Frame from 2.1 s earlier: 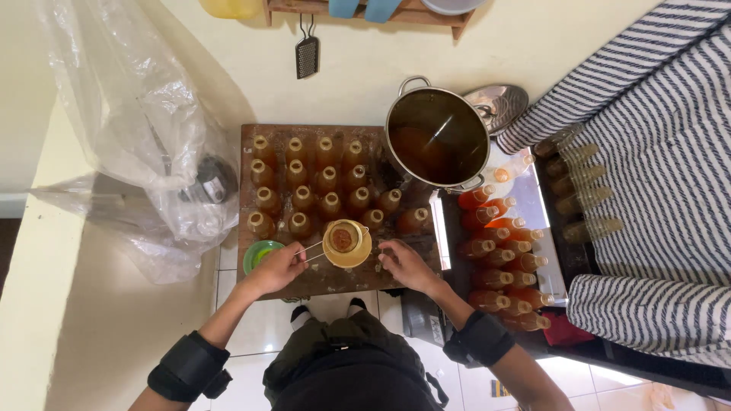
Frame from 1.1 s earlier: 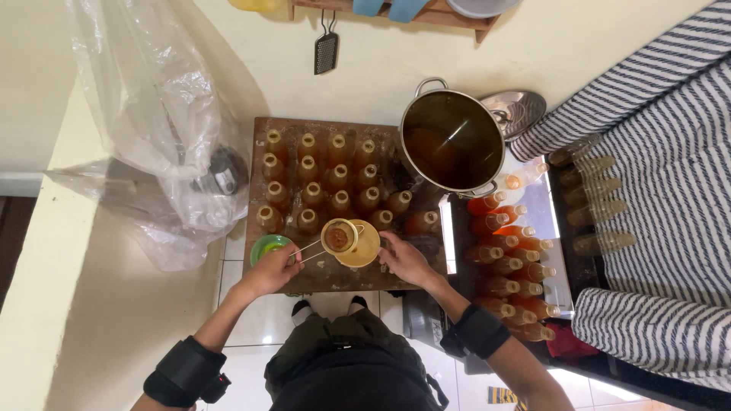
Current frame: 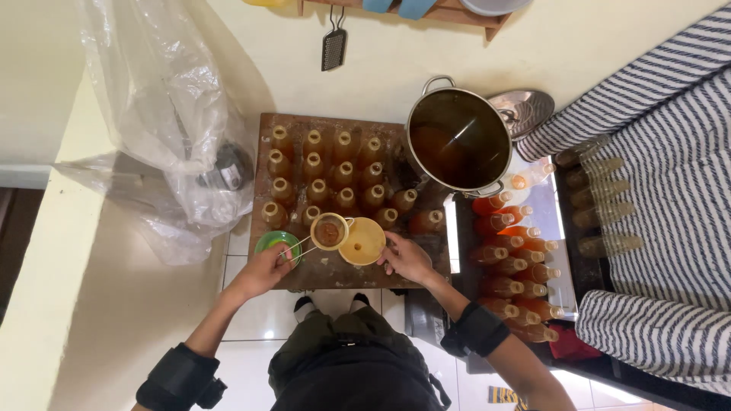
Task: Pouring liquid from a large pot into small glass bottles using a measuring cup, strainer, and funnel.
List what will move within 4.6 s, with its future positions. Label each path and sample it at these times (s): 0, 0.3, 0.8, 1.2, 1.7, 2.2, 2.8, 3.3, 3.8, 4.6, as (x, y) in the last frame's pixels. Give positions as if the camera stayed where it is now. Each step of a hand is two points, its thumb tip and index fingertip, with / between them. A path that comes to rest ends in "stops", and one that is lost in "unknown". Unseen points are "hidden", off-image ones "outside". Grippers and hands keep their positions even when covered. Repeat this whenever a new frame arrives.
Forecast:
small metal strainer: (329, 232) (306, 234) (286, 244) (282, 248) (284, 246) (284, 245) (277, 236) stops
yellow plastic funnel: (362, 241) (362, 240) (365, 240) (367, 241) (367, 242) (366, 241) (370, 239) (340, 239) (282, 250) (275, 257)
left hand: (292, 264)/(288, 261) (271, 273)/(267, 269) (259, 279)/(253, 277) (255, 278)/(249, 276) (255, 275)/(249, 268) (260, 275)/(242, 261) (270, 265)/(249, 246) (286, 253)/(285, 236) (259, 262)/(257, 246) (256, 267)/(256, 253)
right hand: (383, 249)/(381, 232) (384, 249)/(383, 231) (387, 248)/(385, 231) (389, 249)/(386, 233) (390, 251)/(385, 234) (389, 249)/(385, 232) (393, 246)/(387, 230) (367, 246)/(359, 226) (307, 252)/(301, 238) (296, 257)/(292, 243)

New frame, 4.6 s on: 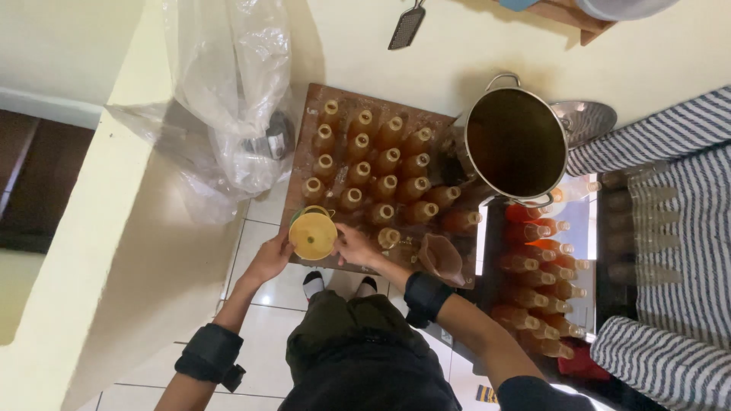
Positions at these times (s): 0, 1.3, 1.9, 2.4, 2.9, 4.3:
yellow plastic funnel: (312, 236) (309, 235) (305, 237) (298, 228) (295, 232) (285, 240)
small glass bottle of amber liquid: (386, 239) (386, 239) (388, 239) (388, 239) (398, 249) (628, 247)
left hand: (293, 244)/(293, 229) (298, 245)/(286, 230) (304, 240)/(288, 217) (340, 244)/(332, 228) (356, 253)/(349, 237) (474, 255)/(468, 235)
right hand: (335, 241)/(331, 226) (335, 243)/(340, 225) (395, 235)/(398, 220) (389, 246)/(393, 228) (396, 256)/(398, 246) (641, 247)/(647, 244)

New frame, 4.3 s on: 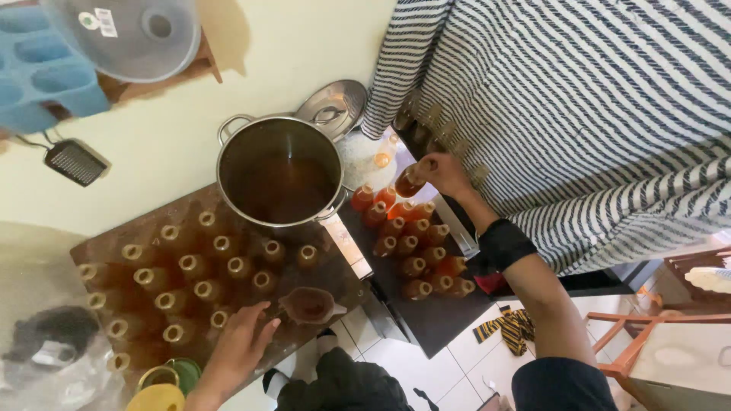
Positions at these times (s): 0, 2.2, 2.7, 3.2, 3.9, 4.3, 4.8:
small clear glass bottle: (386, 153) (386, 154) (388, 151) (388, 129) (267, 305) (230, 386) (238, 366)
right hand: (416, 174)/(421, 165) (394, 152)/(397, 131) (392, 146)/(396, 139) (395, 125)/(398, 110) (278, 306)/(264, 278) (225, 396)/(218, 371) (238, 382)/(229, 363)

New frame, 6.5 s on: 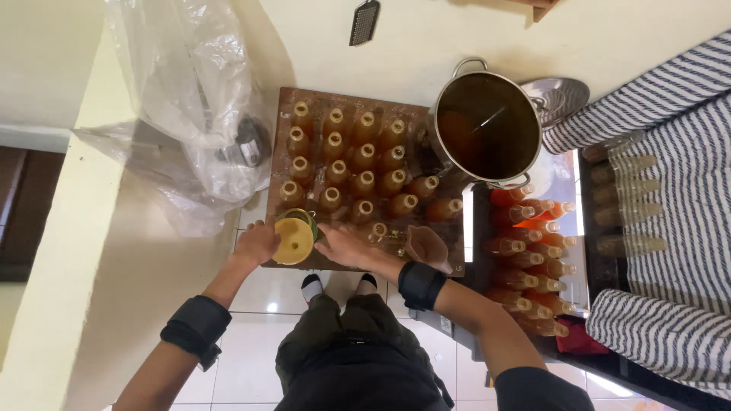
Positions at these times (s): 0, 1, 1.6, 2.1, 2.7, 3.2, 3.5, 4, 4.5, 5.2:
small metal strainer: (296, 215) (296, 215) (296, 215) (296, 215) (296, 215) (296, 215) (296, 215) (301, 227) (301, 227) (369, 223)
yellow plastic funnel: (291, 241) (330, 226) (388, 227) (391, 224) (386, 227) stops
left hand: (278, 237)/(269, 218) (313, 227)/(307, 213) (367, 226)/(365, 211) (373, 225)/(369, 209) (369, 230)/(367, 211) (355, 220)/(350, 203) (301, 226)/(292, 210) (266, 254)/(257, 241) (268, 253)/(256, 237) (310, 251)/(310, 239)
right hand: (316, 246)/(316, 225) (352, 230)/(351, 219) (411, 233)/(411, 218) (415, 231)/(413, 218) (410, 236)/(409, 222) (412, 232)/(412, 220) (433, 234)/(435, 223) (450, 251)/(452, 238) (449, 252)/(451, 245) (444, 269)/(445, 271)

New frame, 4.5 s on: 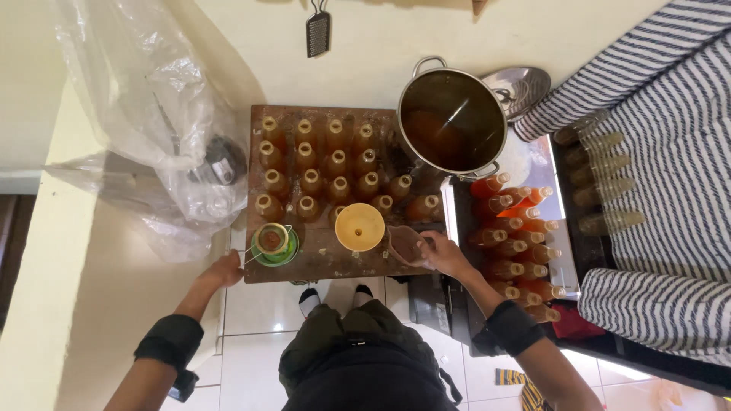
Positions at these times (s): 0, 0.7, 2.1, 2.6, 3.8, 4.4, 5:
small metal strainer: (272, 239) (325, 224) (362, 228) (366, 219) (353, 227) stops
translucent plastic measuring cup: (408, 245) (404, 247) (501, 169) (468, 104) (428, 132) (413, 161) (417, 136)
left hand: (247, 270)/(233, 256) (280, 261)/(279, 248) (315, 255)/(313, 246) (317, 252)/(315, 242) (310, 259)/(309, 259) stops
right hand: (419, 243)/(422, 237) (421, 261)/(423, 263) (525, 183)/(524, 202) (489, 125)/(483, 135) (437, 149)/(441, 149) (421, 179)/(420, 179) (429, 161)/(430, 169)

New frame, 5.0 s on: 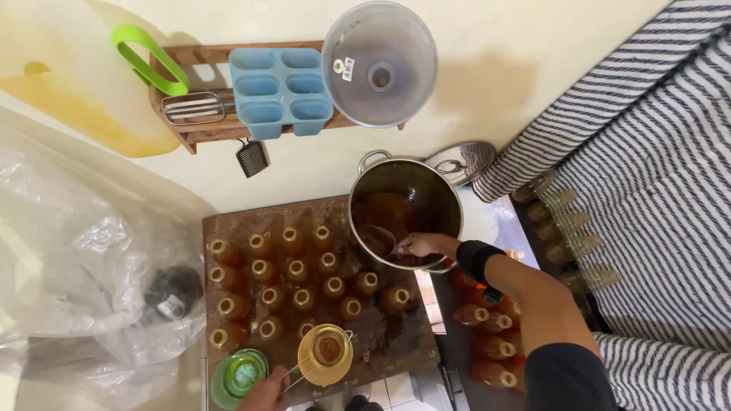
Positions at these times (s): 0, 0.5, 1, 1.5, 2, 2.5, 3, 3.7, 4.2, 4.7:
small metal strainer: (329, 348) (325, 345) (326, 344) (322, 343) (325, 351) (324, 356) stops
translucent plastic measuring cup: (378, 240) (385, 226) (419, 247) (430, 256) (433, 263) (417, 288) (388, 329) (376, 350) (373, 355) (372, 355)
right hand: (399, 251)/(401, 258) (414, 238)/(412, 250) (451, 257)/(448, 271) (456, 269)/(457, 284) (462, 273)/(451, 288) (461, 293)/(456, 310) (433, 323)/(434, 340) (410, 346)/(411, 349) (404, 350)/(408, 353) (400, 348)/(411, 355)

